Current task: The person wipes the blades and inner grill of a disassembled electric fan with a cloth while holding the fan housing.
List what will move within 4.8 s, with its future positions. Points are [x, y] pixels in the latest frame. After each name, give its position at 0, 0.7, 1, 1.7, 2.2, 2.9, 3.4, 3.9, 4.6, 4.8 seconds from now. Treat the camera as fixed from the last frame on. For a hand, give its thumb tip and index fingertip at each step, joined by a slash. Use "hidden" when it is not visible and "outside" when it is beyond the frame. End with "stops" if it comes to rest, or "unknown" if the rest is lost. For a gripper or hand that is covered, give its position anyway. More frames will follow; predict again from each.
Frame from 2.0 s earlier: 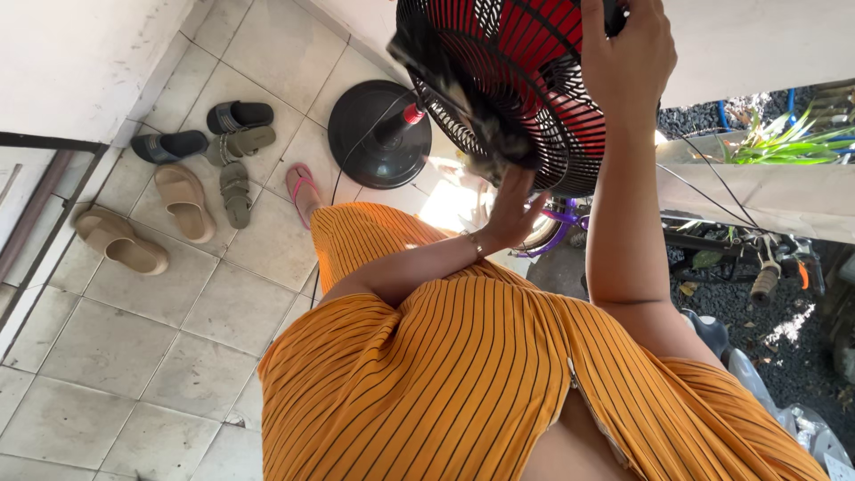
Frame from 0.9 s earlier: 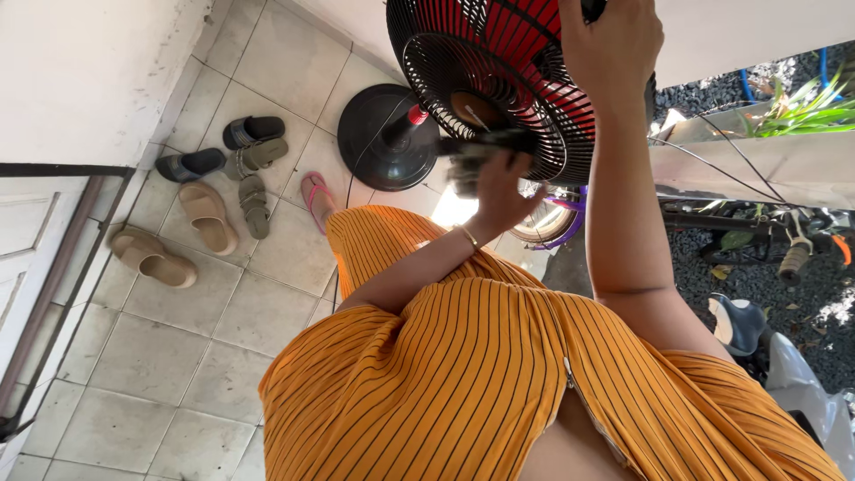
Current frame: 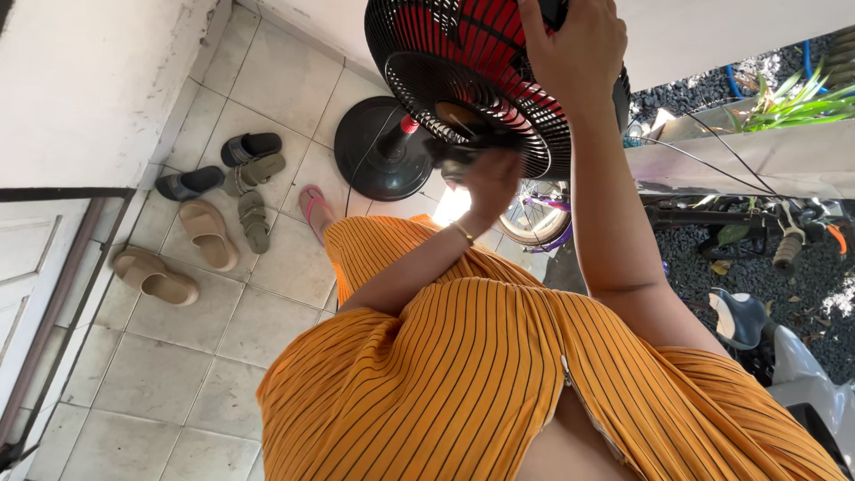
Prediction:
dark patterned cloth: [470, 155] [458, 138] [475, 138] [473, 118] [467, 109] [447, 104] [426, 78] [406, 79] [404, 68] [396, 102]
left hand: [509, 152]/[508, 148] [488, 137]/[484, 131] [499, 136]/[493, 128] [470, 106]/[465, 102] [459, 98]/[449, 92] [455, 92]/[450, 89] [438, 68]/[432, 66] [418, 64]/[410, 62] [419, 67]/[407, 62] [432, 90]/[424, 90]
right hand: [527, 0]/outside [522, 6]/[549, 1] [522, 4]/[554, 4] [529, 9]/[557, 2] [531, 4]/outside outside outside outside outside outside

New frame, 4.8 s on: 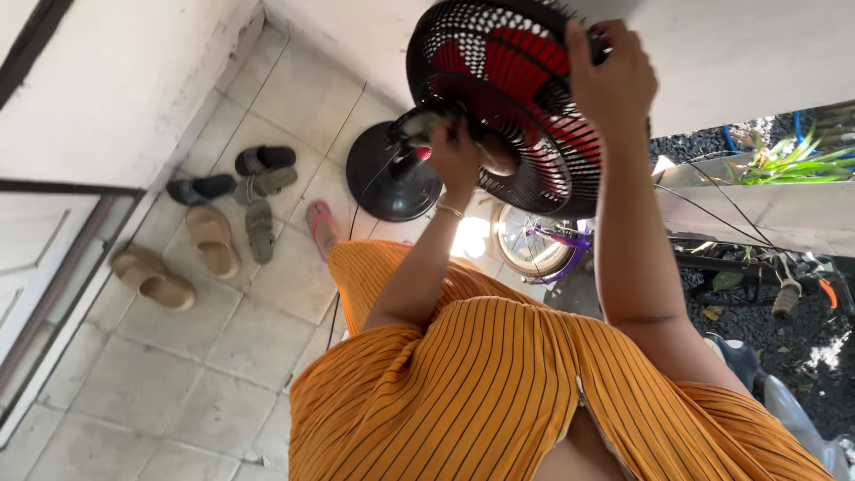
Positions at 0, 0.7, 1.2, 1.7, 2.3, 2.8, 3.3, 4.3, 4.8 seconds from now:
black pedestal fan with red blades: [518, 107] [513, 111] [510, 106] [501, 112] [498, 111] [503, 109] [501, 112] [510, 112] hidden
dark patterned cloth: [425, 128] [454, 130] [425, 128] [417, 158] [437, 161] [471, 179] [453, 173] [530, 221] [505, 204]
left hand: [461, 120]/[453, 119] [464, 129]/[457, 125] [457, 136]/[459, 131] [450, 151]/[447, 148] [460, 165]/[458, 166] [500, 184]/[501, 172] [462, 162]/[458, 158] [522, 197]/[530, 196] [510, 186]/[520, 188]
right hand: [574, 29]/[595, 36] [586, 35]/[600, 46] [587, 38]/[599, 48] [578, 34]/[594, 46] [584, 45]/[596, 48] [590, 47]/[601, 54] [581, 54]/[600, 58] [568, 76]/[592, 80] unknown

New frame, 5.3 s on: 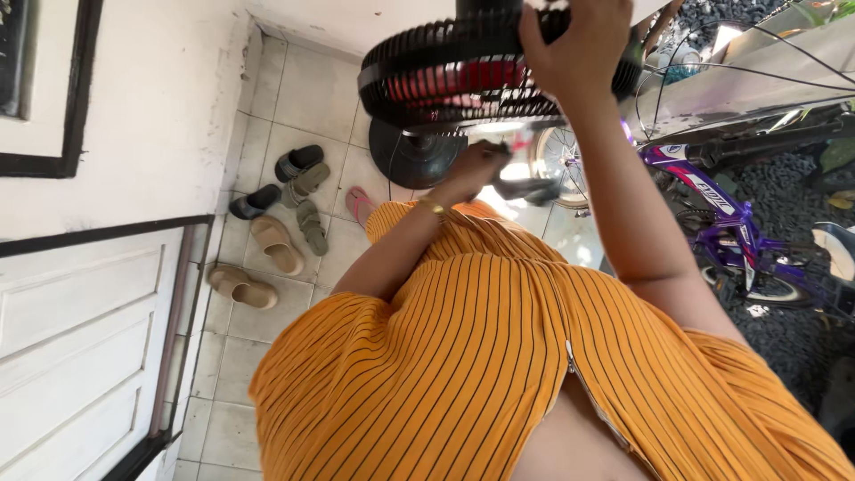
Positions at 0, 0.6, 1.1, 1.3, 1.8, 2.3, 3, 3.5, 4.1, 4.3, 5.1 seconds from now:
black pedestal fan with red blades: hidden [473, 166] [448, 205] [438, 199] [393, 180] [406, 211] [394, 188] [382, 201] [384, 207] stops
dark patterned cloth: [513, 171] [393, 187] [449, 165] [560, 141] [428, 149] [433, 167] [402, 158] [403, 187] [363, 157] [318, 148] [322, 117]
left hand: [504, 160]/[502, 160] [392, 187]/[394, 157] [469, 212]/[455, 166] [401, 221]/[338, 192] [378, 139]/[304, 103] [398, 214]/[302, 189] [375, 212]/[286, 159] [371, 224]/[280, 163] [365, 222]/[278, 169] [365, 222]/[283, 165] [379, 238]/[292, 176]

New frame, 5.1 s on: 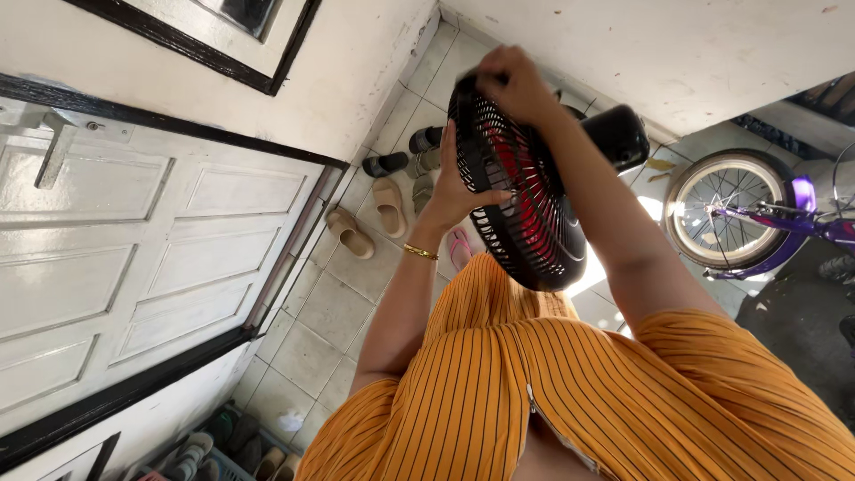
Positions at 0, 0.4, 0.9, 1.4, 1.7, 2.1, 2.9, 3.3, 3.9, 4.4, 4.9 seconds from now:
dark patterned cloth: [489, 80] [487, 64] [515, 143] [544, 137] [551, 154] [542, 139] [573, 209] [566, 197] [550, 182] [558, 153] [548, 182]
left hand: [506, 199]/[448, 123] [502, 196]/[444, 122] [505, 194]/[446, 118] [507, 194]/[448, 118] [500, 165]/[451, 117] [477, 139]/[445, 109] [474, 146]/[447, 120] [479, 141]/[448, 115] stops
right hand: [485, 90]/[476, 79] [485, 90]/[488, 86] [510, 159]/[503, 145] [531, 146]/[526, 132] [548, 190]/[546, 174] [530, 175]/[526, 158] [570, 251]/[563, 233] [557, 207]/[556, 196] [558, 187]/[547, 178] [560, 171]/[551, 161] [549, 193]/[538, 185]

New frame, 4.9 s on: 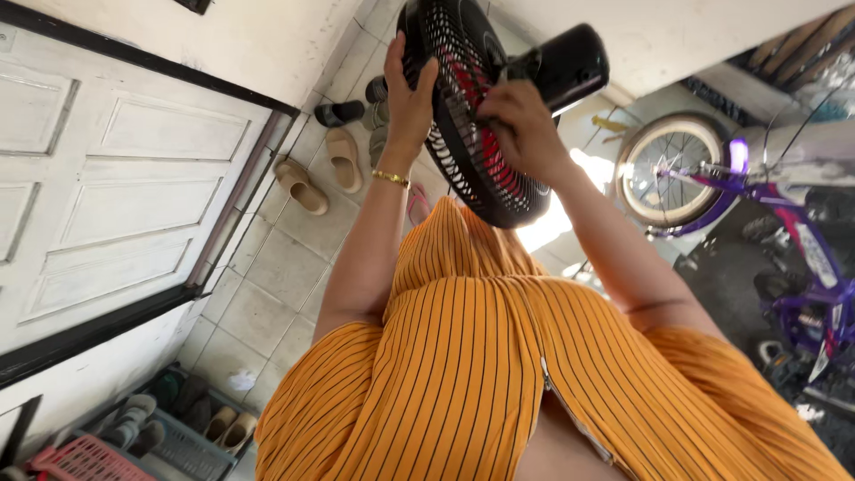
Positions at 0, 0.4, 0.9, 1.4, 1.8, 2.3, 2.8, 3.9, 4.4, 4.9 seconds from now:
black pedestal fan with red blades: [476, 110] [478, 111] [476, 103] [476, 116] [475, 112] [478, 114] [479, 104] [482, 117] [481, 91] [472, 89]
dark patterned cloth: [497, 112] [516, 82] [498, 112] [505, 122] [496, 130] [513, 123] [503, 145] [518, 147] [490, 138] [513, 113]
left hand: [431, 69]/[398, 38] [431, 68]/[398, 38] [429, 60]/[395, 30] [431, 73]/[398, 44] [433, 70]/[398, 43] [434, 68]/[401, 41] [433, 58]/[400, 30] [478, 108]/[405, 84] [475, 60]/[404, 28] [470, 56]/[391, 21]
right hand: [498, 126]/[487, 115] [524, 104]/[508, 94] [507, 127]/[489, 108] [496, 132]/[486, 117] [496, 142]/[488, 130] [503, 138]/[497, 122] [496, 166]/[492, 155] [512, 161]/[505, 147] [496, 145]/[490, 133] [503, 128]/[507, 102]

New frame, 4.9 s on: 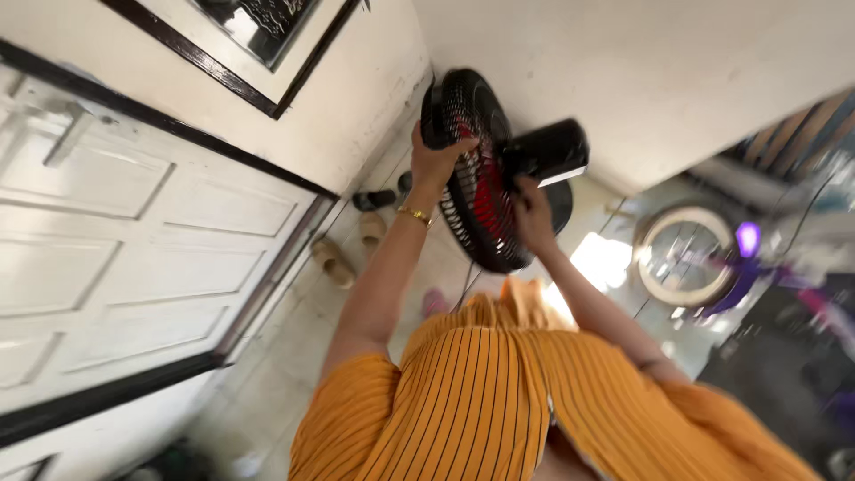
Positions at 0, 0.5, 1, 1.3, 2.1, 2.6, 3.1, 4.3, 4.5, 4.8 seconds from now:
black pedestal fan with red blades: [481, 168] [480, 173] [471, 179] [477, 173] [477, 163] [468, 154] [444, 146] stops
dark patterned cloth: [516, 187] [520, 182] [495, 215] [523, 197] [516, 181] [506, 175] [459, 189] [488, 174] [475, 198] [475, 196]
left hand: [478, 143]/[418, 121] [476, 151]/[425, 126] [476, 140]/[420, 115] [475, 131]/[421, 107] [471, 108]/[423, 89] [446, 94]/[412, 86] [420, 92]/[389, 92] [420, 90]/[389, 83] stops
right hand: [508, 199]/[510, 179] [506, 197]/[513, 179] [483, 222]/[492, 194] [514, 196]/[523, 187] [509, 176]/[519, 168] [499, 171]/[509, 157] [464, 193]/[465, 175] [480, 182]/[477, 170] [472, 203]/[468, 193] [466, 206]/[467, 197]

